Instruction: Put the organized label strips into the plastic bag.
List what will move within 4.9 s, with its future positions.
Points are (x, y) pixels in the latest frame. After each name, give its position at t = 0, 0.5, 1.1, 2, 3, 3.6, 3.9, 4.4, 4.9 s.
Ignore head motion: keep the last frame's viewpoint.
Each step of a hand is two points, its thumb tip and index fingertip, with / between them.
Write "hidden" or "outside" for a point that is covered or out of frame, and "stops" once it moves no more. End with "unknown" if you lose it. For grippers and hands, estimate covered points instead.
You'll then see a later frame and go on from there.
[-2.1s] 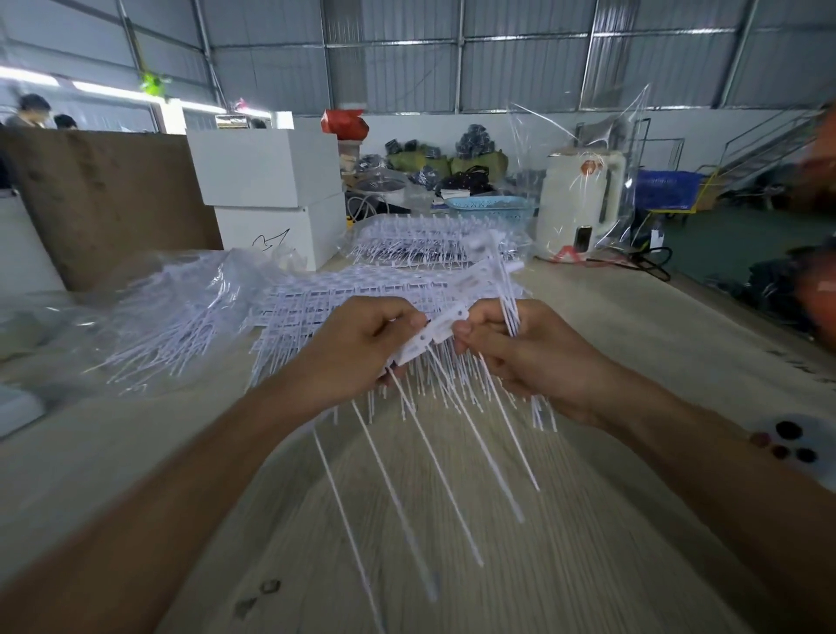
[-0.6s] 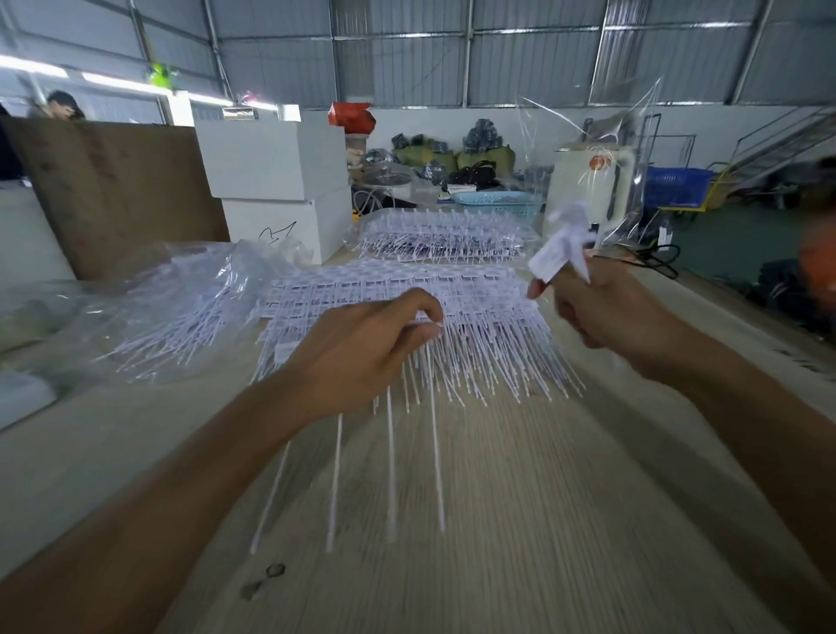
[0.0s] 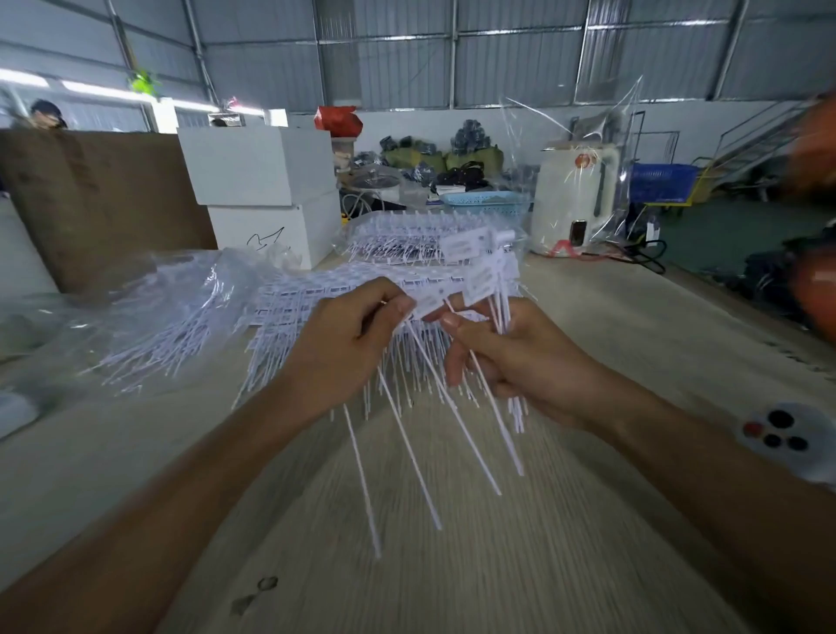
bunch of white plastic label tags: (494, 275) (469, 349) (469, 292) (512, 251) (601, 197) (477, 270) (471, 287) (456, 299) (445, 342)
white plastic label strip: (405, 318) (388, 329) (398, 329) (435, 306) (432, 342) (422, 347) (424, 351) (420, 339) (400, 332)
left hand: (405, 296)/(405, 315) (410, 306)/(425, 328) (426, 303)/(439, 318) (415, 310)/(423, 332) (435, 318)/(444, 344) (426, 306)/(446, 322) (429, 309)/(443, 318) (416, 290)/(422, 306) (422, 314)/(428, 317)
right hand: (444, 312)/(430, 328) (478, 314)/(456, 337) (439, 330)/(452, 341) (458, 294)/(462, 325) (540, 227)/(529, 230) (435, 315)/(448, 340) (428, 331)/(461, 355) (416, 345)/(419, 350) (453, 321)/(437, 346)

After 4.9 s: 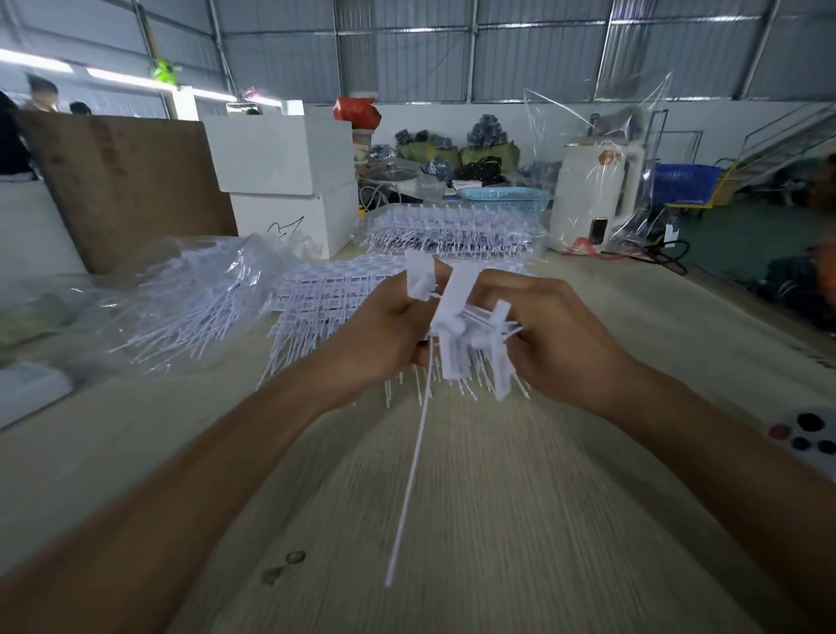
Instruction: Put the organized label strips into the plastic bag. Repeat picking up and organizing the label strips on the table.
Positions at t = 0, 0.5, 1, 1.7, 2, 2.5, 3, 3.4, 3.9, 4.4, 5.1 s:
bunch of white plastic label tags: (473, 332) (490, 261) (534, 251) (496, 275) (496, 276) (539, 263) (525, 273) (552, 254) (524, 282) (445, 282) (153, 231)
white plastic label strip: (428, 320) (438, 326) (474, 316) hidden hidden hidden hidden hidden hidden hidden hidden
left hand: (451, 304)/(458, 306) (438, 248)/(443, 261) (485, 304)/(486, 298) (448, 307)/(435, 265) (452, 302)/(443, 274) (522, 359)/(507, 360) (521, 367)/(498, 386) (476, 310)/(466, 338) (457, 291)/(462, 320) (506, 302)/(510, 269) (177, 251)/(168, 275)
right hand: (482, 312)/(465, 335) (432, 318)/(431, 302) (477, 280)/(482, 309) (450, 327)/(439, 298) (459, 309)/(457, 304) (501, 260)/(503, 285) (472, 292)/(478, 321) (501, 274)/(489, 301) (473, 290)/(466, 322) (451, 328)/(426, 333) (367, 424)/(351, 417)

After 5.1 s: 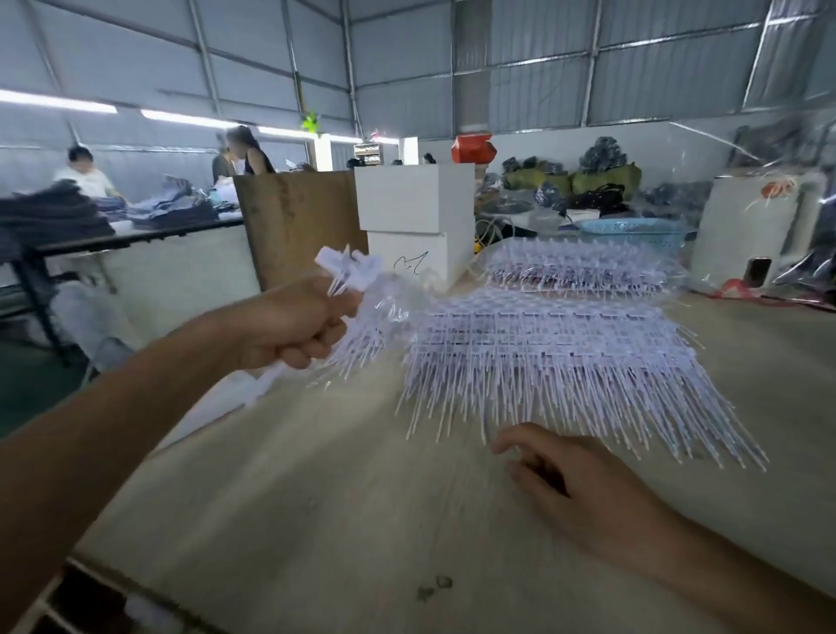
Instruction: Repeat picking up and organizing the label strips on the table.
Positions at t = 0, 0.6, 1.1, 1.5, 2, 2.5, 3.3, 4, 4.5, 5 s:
bunch of white plastic label tags: (340, 280) (375, 323) hidden hidden hidden hidden hidden hidden hidden hidden
white plastic label strip: hidden hidden hidden hidden hidden hidden (558, 304) (563, 303) (566, 310) (564, 283)
left hand: (354, 295)/(346, 315) (357, 356)/(361, 360) unknown
right hand: (506, 469)/(492, 460) (497, 481)/(492, 488) (495, 473)/(492, 475) (496, 467)/(495, 461) (499, 468)/(498, 479) (519, 459)/(514, 469) (521, 440)/(507, 445) (515, 444)/(502, 448) stops

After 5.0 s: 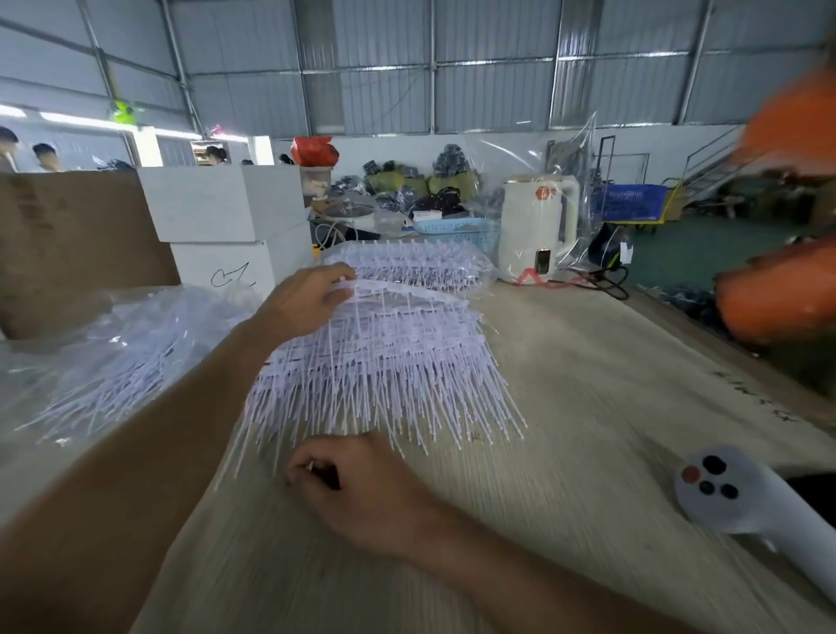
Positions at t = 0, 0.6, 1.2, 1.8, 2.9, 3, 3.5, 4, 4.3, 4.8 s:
white plastic label strip: (368, 286) (311, 63) (321, 297) (315, 363) (319, 365) (311, 367) (335, 367) (351, 370) (342, 365) (329, 368)
left hand: (348, 289)/(351, 279) (292, 93)/(293, 68) (334, 307)/(357, 281) (423, 329)/(404, 349) (411, 319)/(398, 345) (413, 333)/(393, 359) (436, 324)/(442, 329) (424, 324)/(421, 338) (419, 316)/(399, 345) (420, 330)/(394, 356)
right hand: (296, 471)/(284, 480) (295, 471)/(281, 477) (503, 298)/(482, 303) (455, 346)/(446, 344) (467, 336)/(455, 331) (484, 305)/(475, 317) (464, 307)/(447, 321) (448, 331)/(443, 327) (446, 338)/(446, 328) (451, 333)/(464, 338)

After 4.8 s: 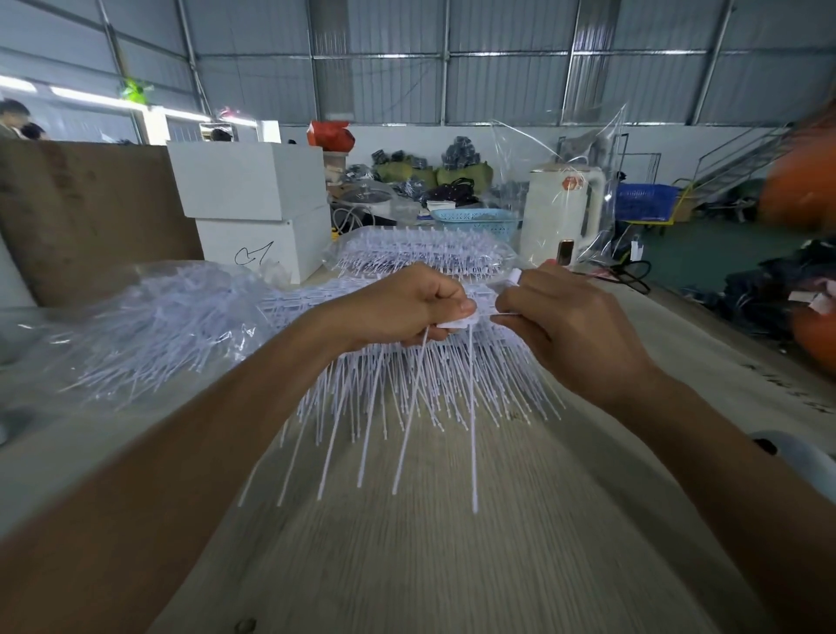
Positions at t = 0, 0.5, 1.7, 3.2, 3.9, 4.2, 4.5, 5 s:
white plastic label strip: (379, 340) (361, 338) (373, 342) (366, 334) (366, 338) (382, 336) (385, 335) (392, 332)
bunch of white plastic label tags: (512, 282) (537, 270) (554, 269) (498, 328) (566, 274) (530, 290) stops
left hand: (470, 305)/(444, 330) (455, 308)/(448, 329) (451, 324)/(461, 324) (453, 314)/(430, 340) (446, 319)/(453, 336) (443, 312)/(463, 322) (454, 315)/(455, 306) (459, 298)/(454, 316)
right hand: (502, 309)/(514, 314) (538, 266)/(529, 268) (511, 300)/(512, 277) (500, 321)/(491, 304) (517, 259)/(527, 270) (486, 298)/(500, 315) (490, 281)/(496, 315) (481, 302)/(504, 317)

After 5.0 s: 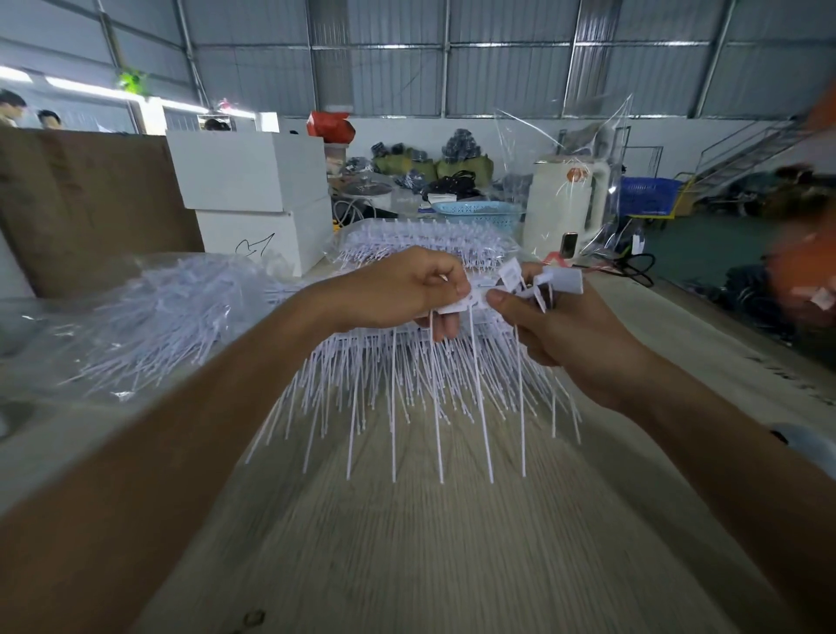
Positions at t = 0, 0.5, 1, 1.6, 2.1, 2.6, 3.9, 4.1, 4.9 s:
white plastic label strip: (398, 323) (390, 327) (384, 327) (374, 331) (394, 320) (395, 325) (382, 323) (389, 320) (397, 323)
bunch of white plastic label tags: (538, 281) (506, 322) (503, 318) (580, 265) (545, 268) (534, 292) (572, 280) (545, 296) (528, 299)
left hand: (466, 289)/(461, 307) (468, 285)/(428, 315) (473, 301)/(431, 322) (451, 314)/(457, 325) (464, 283)/(474, 289) (473, 298)/(469, 297) (460, 284)/(456, 314) (455, 289)/(458, 308) (458, 308)/(484, 292)
right hand: (489, 293)/(513, 308) (502, 322)/(494, 318) (513, 326)/(500, 302) (560, 246)/(541, 268) (493, 277)/(504, 251) (475, 308)/(482, 312) (563, 279)/(557, 282) (529, 298)/(521, 288) (482, 304)/(495, 313)

